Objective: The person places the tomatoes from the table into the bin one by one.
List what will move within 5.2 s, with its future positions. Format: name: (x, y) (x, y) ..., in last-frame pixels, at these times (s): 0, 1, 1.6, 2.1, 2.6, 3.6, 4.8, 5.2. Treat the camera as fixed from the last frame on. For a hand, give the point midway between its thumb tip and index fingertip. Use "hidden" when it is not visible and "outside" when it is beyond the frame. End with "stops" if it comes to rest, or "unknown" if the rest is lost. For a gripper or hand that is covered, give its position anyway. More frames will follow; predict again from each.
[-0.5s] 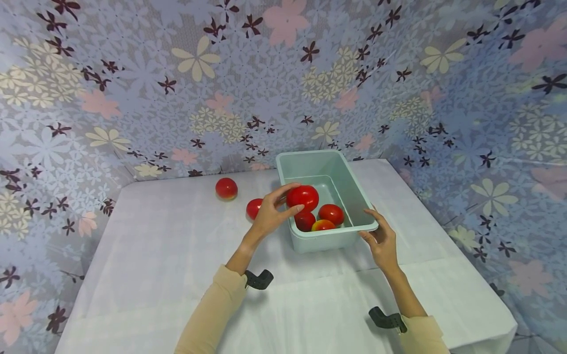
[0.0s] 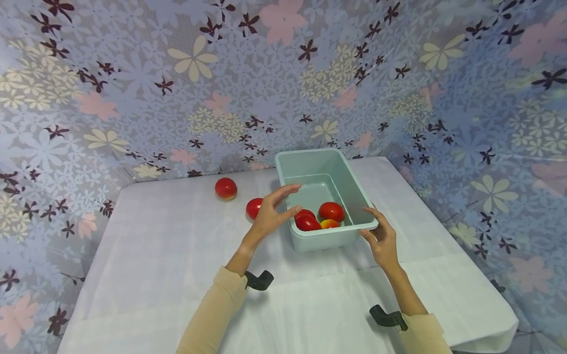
red tomato: (256, 207) (256, 207) (256, 207) (256, 207) (256, 207) (259, 210) (258, 191) (254, 187)
left hand: (306, 197) (276, 199) (265, 192) (262, 197) (265, 200) (269, 205) (264, 187) (263, 184)

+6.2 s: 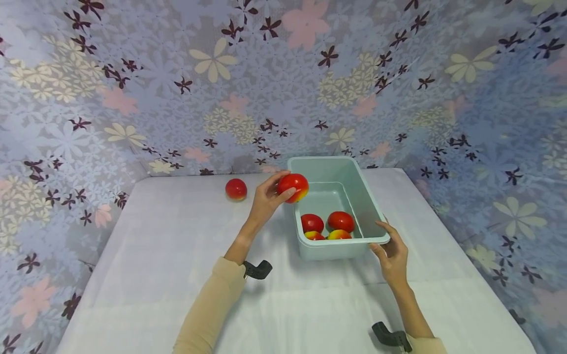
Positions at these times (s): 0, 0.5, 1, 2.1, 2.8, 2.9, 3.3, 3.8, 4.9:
red tomato: (293, 188) (299, 190) (305, 192) (311, 193) stops
left hand: (298, 181) (306, 185) (312, 188) (309, 190) (281, 191) (274, 190) (266, 188) (256, 185) (245, 186)

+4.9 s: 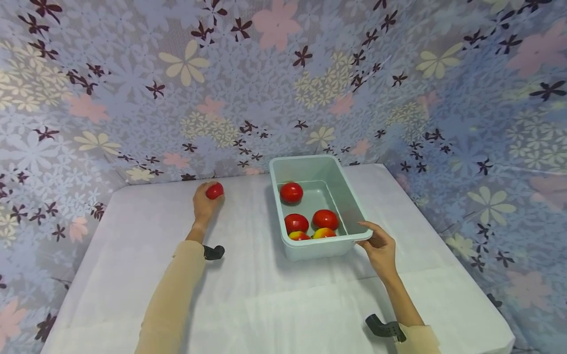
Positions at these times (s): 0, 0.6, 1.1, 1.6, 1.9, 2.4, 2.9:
red tomato: (214, 192) (214, 194) (226, 198) (241, 195) (247, 191) (261, 191) (276, 194)
left hand: (227, 189) (227, 191) (237, 197) (249, 194) (256, 191) (271, 190) (285, 193)

